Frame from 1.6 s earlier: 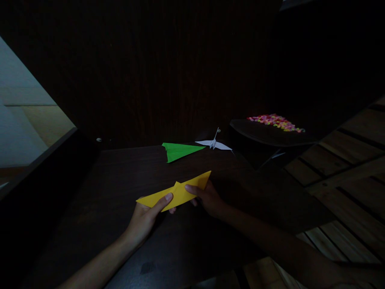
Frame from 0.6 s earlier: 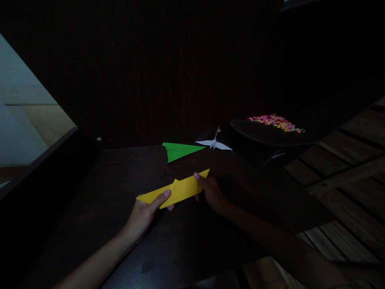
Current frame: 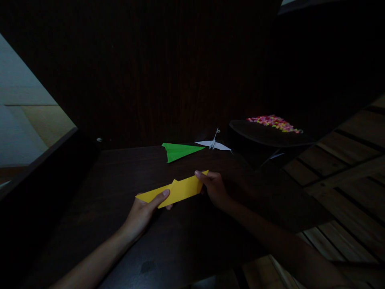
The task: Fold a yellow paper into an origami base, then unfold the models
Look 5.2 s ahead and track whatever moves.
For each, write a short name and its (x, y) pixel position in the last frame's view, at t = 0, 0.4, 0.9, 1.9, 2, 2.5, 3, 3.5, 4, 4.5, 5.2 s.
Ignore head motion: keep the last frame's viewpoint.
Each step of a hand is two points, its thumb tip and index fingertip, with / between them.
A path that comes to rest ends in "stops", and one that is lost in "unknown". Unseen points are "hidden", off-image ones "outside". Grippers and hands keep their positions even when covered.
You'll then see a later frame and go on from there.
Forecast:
yellow origami boat: (176, 191) (178, 194) (177, 194) (179, 189) (179, 188) (179, 184) (175, 177) (175, 175) (175, 174) (179, 176) (178, 201)
left hand: (170, 191)/(169, 204) (171, 193)/(172, 200) (171, 193)/(170, 204) (154, 180)/(167, 186) (154, 179)/(166, 181) (153, 178)/(160, 193) (145, 176)/(154, 186) (146, 176)/(155, 187) (147, 177)/(156, 178) (156, 181)/(161, 177) (169, 198)/(174, 189)
right hand: (195, 172)/(199, 185) (196, 176)/(201, 186) (199, 170)/(205, 189) (201, 166)/(206, 181) (201, 165)/(206, 182) (203, 163)/(206, 181) (203, 163)/(196, 178) (204, 163)/(199, 180) (199, 166)/(192, 168) (200, 167)/(195, 166) (194, 176)/(193, 179)

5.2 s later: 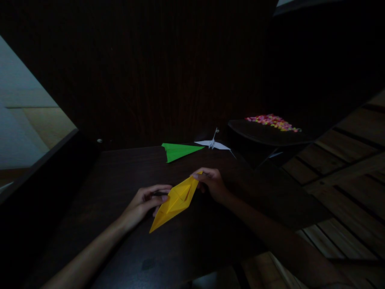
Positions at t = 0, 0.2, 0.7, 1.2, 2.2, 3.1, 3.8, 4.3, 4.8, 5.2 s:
yellow origami boat: (177, 199) (179, 205) (178, 209) (173, 195) (182, 192) (182, 189) (175, 187) (178, 190) (180, 189) (183, 186)
left hand: (169, 196)/(173, 188) (176, 204)/(179, 193) (178, 205)/(182, 202) (173, 195)/(175, 190) (184, 186)/(182, 186) (183, 184)/(183, 182) (180, 182)/(180, 184) (183, 184)/(182, 185) (179, 189)/(182, 183) (178, 186)/(182, 181)
right hand: (193, 175)/(192, 178) (190, 178)/(189, 182) (187, 182)/(184, 179) (183, 191)/(181, 180) (186, 186)/(186, 181) (187, 182)/(187, 180) (187, 176)/(182, 172) (184, 182)/(182, 174) (188, 182)/(182, 173) (192, 180)/(185, 173)

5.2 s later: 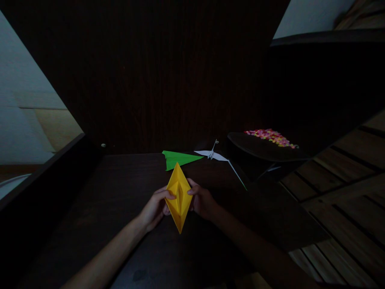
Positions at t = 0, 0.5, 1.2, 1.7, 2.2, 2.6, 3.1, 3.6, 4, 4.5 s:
left hand: (175, 198)/(179, 192) (178, 198)/(181, 191) (177, 202)/(182, 191) (177, 198)/(183, 186) (173, 191)/(183, 187) (173, 190)/(180, 187) (175, 192)/(179, 187) (173, 195)/(179, 187) stops
right hand: (188, 192)/(183, 184) (185, 196)/(182, 184) (188, 195)/(185, 183) (190, 193)/(186, 183) (192, 191)/(185, 179) stops

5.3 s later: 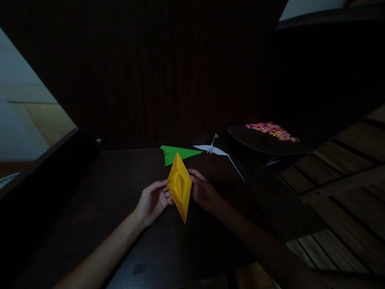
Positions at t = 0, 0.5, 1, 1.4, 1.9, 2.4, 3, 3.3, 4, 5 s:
left hand: (169, 182)/(173, 183) (173, 183)/(177, 180) (175, 183)/(180, 174) (175, 184)/(180, 174) (173, 184)/(180, 176) (173, 183)/(179, 177) (174, 184)/(179, 178) (175, 183)/(179, 177) (174, 182)/(177, 175) (179, 184)/(176, 176)
right hand: (190, 177)/(189, 172) (188, 178)/(189, 173) (184, 182)/(187, 174) (184, 182)/(183, 174) (187, 180)/(184, 174) (187, 179)/(184, 174) (189, 177)/(189, 175) (188, 184)/(189, 174) (188, 183)/(190, 174) (183, 186)/(189, 176)

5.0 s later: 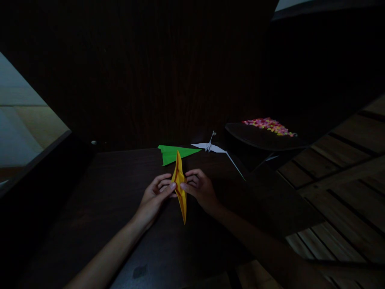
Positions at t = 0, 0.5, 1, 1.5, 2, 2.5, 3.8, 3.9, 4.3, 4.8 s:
right hand: (180, 186)/(187, 176) (181, 185)/(182, 176) (183, 185)/(180, 175) (183, 182)/(180, 176) (183, 181)/(180, 176) (185, 179)/(186, 176) stops

